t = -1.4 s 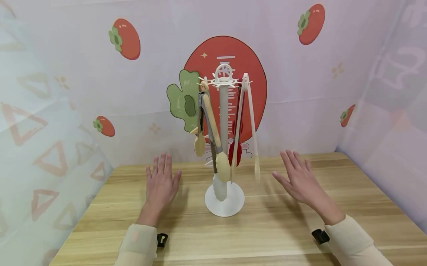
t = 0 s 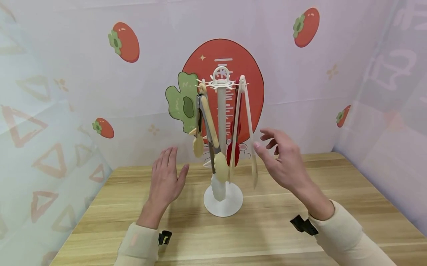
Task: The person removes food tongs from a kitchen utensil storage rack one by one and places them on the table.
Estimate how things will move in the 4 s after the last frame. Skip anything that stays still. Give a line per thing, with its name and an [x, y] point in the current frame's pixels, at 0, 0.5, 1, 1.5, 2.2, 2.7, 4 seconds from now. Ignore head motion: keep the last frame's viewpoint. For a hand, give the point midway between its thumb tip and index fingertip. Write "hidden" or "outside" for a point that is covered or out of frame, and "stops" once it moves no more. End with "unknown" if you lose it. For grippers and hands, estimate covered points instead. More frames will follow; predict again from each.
beige plastic tongs: [245, 129] [245, 129] [245, 129] [244, 127] [249, 123] [261, 122] [294, 148]
left hand: [178, 156] [181, 153] [181, 151] [179, 148] [183, 142] [182, 141] [180, 137]
right hand: [255, 139] [242, 133] [237, 124] [236, 122] [243, 117] [254, 115] [288, 138]

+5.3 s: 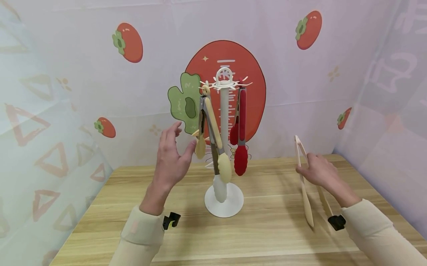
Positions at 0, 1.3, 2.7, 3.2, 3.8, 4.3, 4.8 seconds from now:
beige plastic tongs: [307, 177] [308, 188] [309, 197] [309, 197] [308, 201] stops
left hand: [185, 131] [188, 128] [201, 124] [205, 125] [209, 125] [208, 125] [206, 122]
right hand: [300, 168] [302, 177] [303, 186] [301, 185] [292, 177] [283, 175] [276, 173]

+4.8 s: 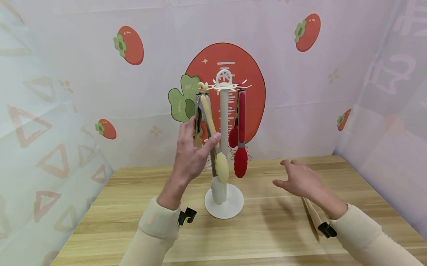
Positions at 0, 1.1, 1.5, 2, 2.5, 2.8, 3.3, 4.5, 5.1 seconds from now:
yellow-tipped metal tongs: [210, 129] [196, 132] [188, 135] [183, 139] [177, 144] [174, 147] [170, 153] [164, 167] [161, 174]
left hand: [206, 124] [194, 127] [188, 131] [183, 133] [174, 138] [170, 141] [167, 147] [158, 160] [155, 168]
right hand: [276, 174] [267, 164] [264, 162] [263, 160] [259, 158] [258, 156] [256, 150] [249, 143] [247, 141]

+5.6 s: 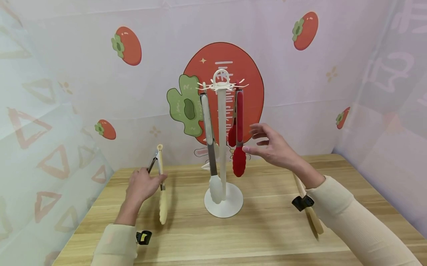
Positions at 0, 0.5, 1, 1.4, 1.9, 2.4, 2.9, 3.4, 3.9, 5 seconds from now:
yellow-tipped metal tongs: [158, 181] [155, 189] [151, 194] [149, 197] [148, 201] [147, 203] [147, 205] [147, 206] [147, 207] [149, 213]
left hand: [153, 175] [152, 185] [149, 191] [147, 194] [145, 196] [144, 199] [144, 201] [144, 204] [144, 205] [144, 192]
right hand: [244, 138] [242, 135] [240, 133] [238, 131] [237, 128] [235, 125] [234, 123] [232, 122] stops

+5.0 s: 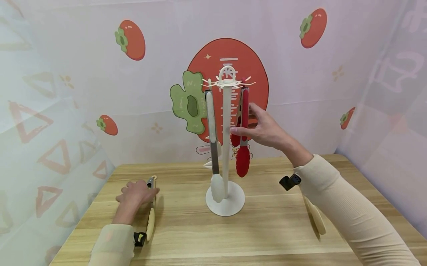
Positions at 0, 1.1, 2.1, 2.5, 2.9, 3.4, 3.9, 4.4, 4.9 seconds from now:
red silicone tongs: [244, 129] [246, 130] [249, 125] [253, 123] [258, 123] [264, 134] [267, 146] [271, 155] [274, 165]
left hand: [146, 189] [160, 170] [164, 160] [165, 161] [167, 159] [171, 153] [173, 149] [176, 147] [177, 146]
right hand: [233, 119] [236, 121] [239, 117] [244, 115] [248, 114] [253, 125] [257, 137] [261, 148] [263, 157]

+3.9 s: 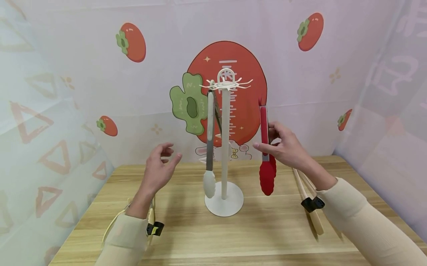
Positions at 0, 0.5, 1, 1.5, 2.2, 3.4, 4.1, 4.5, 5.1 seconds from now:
red silicone tongs: [266, 146] [269, 156] [273, 165] [274, 171] [276, 179] [275, 188] [275, 192] [274, 194] [273, 196]
left hand: [173, 149] [176, 148] [177, 147] [178, 147] [181, 145] [186, 144] [192, 141] stops
right hand: [256, 138] [259, 149] [262, 157] [263, 164] [267, 171] [266, 181] [267, 184] [266, 186] [264, 188]

